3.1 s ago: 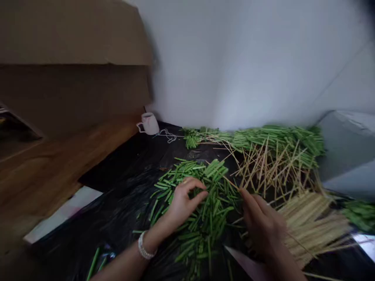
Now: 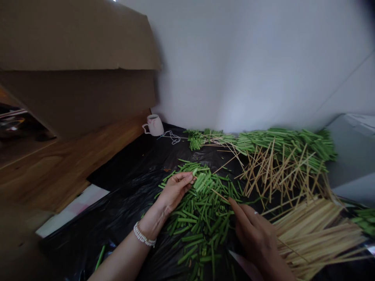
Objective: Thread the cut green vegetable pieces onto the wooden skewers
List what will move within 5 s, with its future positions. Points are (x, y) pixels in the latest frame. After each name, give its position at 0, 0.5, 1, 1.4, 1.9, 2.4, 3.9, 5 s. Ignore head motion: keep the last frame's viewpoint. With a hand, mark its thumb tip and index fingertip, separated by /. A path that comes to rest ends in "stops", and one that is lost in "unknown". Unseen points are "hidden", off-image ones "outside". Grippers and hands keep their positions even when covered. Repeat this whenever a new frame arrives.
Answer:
wooden skewer loaded with green pieces: (221, 197) (221, 197) (222, 197) (237, 186) (236, 187) (236, 186) (227, 193) (217, 194)
cut green vegetable piece: (195, 173) (197, 174) (198, 177) (213, 162) (210, 164) (211, 164) (200, 171) hidden
cut green vegetable piece: hidden hidden hidden hidden hidden hidden (189, 174) (212, 193)
left hand: (194, 176)/(193, 176) (195, 179)/(195, 178) (197, 178)/(196, 180) (213, 198)/(214, 196) (196, 191)/(202, 189) (213, 214)/(210, 208) (191, 173)/(191, 176) (209, 194)/(212, 195)
right hand: (242, 216)/(230, 200) (240, 217)/(229, 201) (241, 215)/(230, 202) (251, 204)/(245, 193) (248, 203)/(244, 192) (249, 203)/(244, 192) (244, 209)/(234, 196) (239, 215)/(223, 197)

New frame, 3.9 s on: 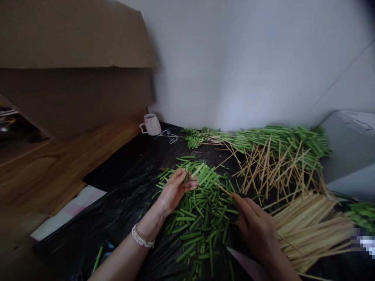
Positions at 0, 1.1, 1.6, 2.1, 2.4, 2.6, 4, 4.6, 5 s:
wooden skewer loaded with green pieces: (224, 190) (215, 192) (225, 177) (277, 158) hidden hidden hidden hidden hidden
cut green vegetable piece: (187, 173) (209, 191) (192, 178) (194, 176) (194, 176) (195, 176) (199, 179) stops
left hand: (189, 172)/(189, 175) (206, 192)/(209, 193) (191, 179)/(194, 179) (193, 177)/(195, 178) (193, 177)/(196, 177) (194, 178)/(195, 177) (197, 183)/(197, 177) stops
right hand: (242, 206)/(231, 194) (237, 212)/(220, 195) (251, 201)/(241, 193) (272, 181)/(267, 179) (273, 182)/(276, 172) (271, 181)/(277, 173) (247, 214)/(234, 198) (244, 213)/(227, 195) (241, 212)/(227, 195)

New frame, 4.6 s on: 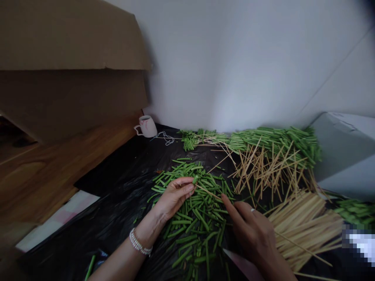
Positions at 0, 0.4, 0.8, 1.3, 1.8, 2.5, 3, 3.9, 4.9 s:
thin wooden skewer: (217, 198) (216, 198) (216, 199) (216, 202) (214, 204) (233, 187) (230, 189) (220, 193) (219, 197)
cut green vegetable piece: (196, 180) (195, 182) (196, 184) (198, 187) (212, 201) (229, 187) (227, 188) (217, 192) (214, 195)
left hand: (194, 187)/(193, 180) (193, 185)/(193, 180) (195, 188)/(194, 183) (197, 189)/(196, 185) (211, 206)/(209, 202) (205, 195)/(209, 196) (209, 183)/(209, 186) (195, 177)/(197, 173) (199, 182)/(198, 179)
right hand: (240, 214)/(222, 197) (237, 214)/(222, 197) (234, 215)/(222, 201) (233, 218)/(221, 205) (228, 222)/(217, 207) (243, 204)/(236, 191) (242, 205)/(234, 191) (238, 209)/(225, 193) (236, 211)/(223, 197)

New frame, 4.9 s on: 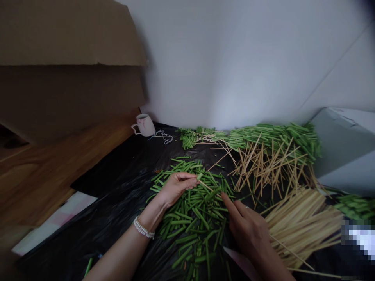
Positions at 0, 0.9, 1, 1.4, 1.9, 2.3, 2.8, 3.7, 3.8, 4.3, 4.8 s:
thin wooden skewer: (219, 196) (218, 197) (222, 194) (230, 190) (226, 193) (220, 195) stops
cut green vegetable piece: (199, 177) (212, 191) (213, 189) (221, 185) (218, 187) hidden hidden hidden hidden hidden hidden
left hand: (198, 181)/(197, 178) (214, 196)/(215, 194) (209, 192)/(211, 187) (205, 223)/(207, 220) (198, 179)/(197, 177) (196, 176)/(196, 173) (195, 177)/(195, 174) (196, 177)/(195, 173) (196, 178)/(195, 173) (197, 180)/(196, 176) (199, 181)/(197, 180)
right hand: (235, 210)/(223, 195) (231, 209)/(222, 198) (236, 207)/(227, 195) (241, 202)/(233, 191) (239, 205)/(231, 192) (235, 209)/(224, 196) stops

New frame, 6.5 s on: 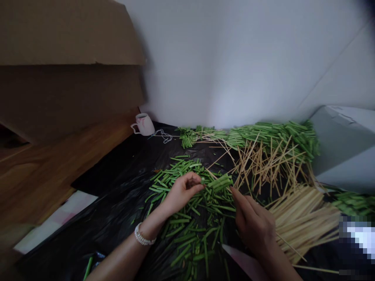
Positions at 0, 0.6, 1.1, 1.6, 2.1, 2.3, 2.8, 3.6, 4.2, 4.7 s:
thin wooden skewer: (229, 188) (221, 193) (219, 194) (219, 194) (217, 196) (216, 196) (232, 185) stops
cut green vegetable piece: hidden (194, 176) (195, 175) (198, 173) (203, 183) (206, 186) (220, 176) hidden hidden hidden
left hand: (205, 187)/(202, 185) (195, 175)/(197, 171) (195, 176)/(196, 172) (197, 177)/(197, 176) (202, 184)/(200, 184) (206, 187)/(205, 189) (204, 196)/(206, 190) (203, 191)/(201, 190) (202, 198)/(206, 196) (191, 187)/(192, 184)
right hand: (239, 201)/(231, 189) (235, 207)/(224, 194) (232, 206)/(223, 195) (233, 206)/(223, 195) (231, 208)/(221, 196) (231, 207)/(221, 197) (242, 199)/(235, 187) stops

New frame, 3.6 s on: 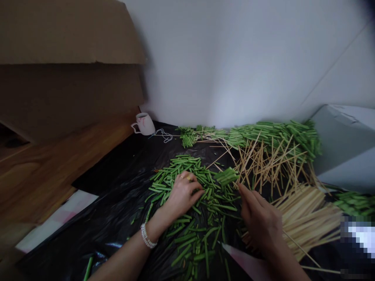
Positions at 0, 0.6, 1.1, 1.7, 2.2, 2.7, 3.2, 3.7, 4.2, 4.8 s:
thin wooden skewer: (235, 183) (233, 184) (233, 184) (231, 186) (229, 187) (219, 195) (219, 194) (217, 196) stops
cut green vegetable piece: hidden hidden hidden hidden (196, 167) (192, 175) (193, 176) (196, 175) (197, 176) (198, 178)
left hand: (204, 190)/(202, 190) (202, 198)/(206, 196) (191, 186)/(193, 184) (182, 219)/(181, 217) (196, 172)/(194, 172) (193, 176)/(197, 172) (194, 178)/(199, 175) (196, 180)/(198, 178) (195, 181)/(194, 180) (198, 183)/(196, 183)
right hand: (244, 196)/(238, 185) (244, 197)/(236, 185) (243, 197)/(236, 185) (240, 198)/(233, 187) (239, 199)/(231, 188) (231, 206)/(222, 196) (233, 206)/(222, 196) (232, 207)/(221, 197) (232, 209)/(221, 197) (231, 209)/(219, 200)

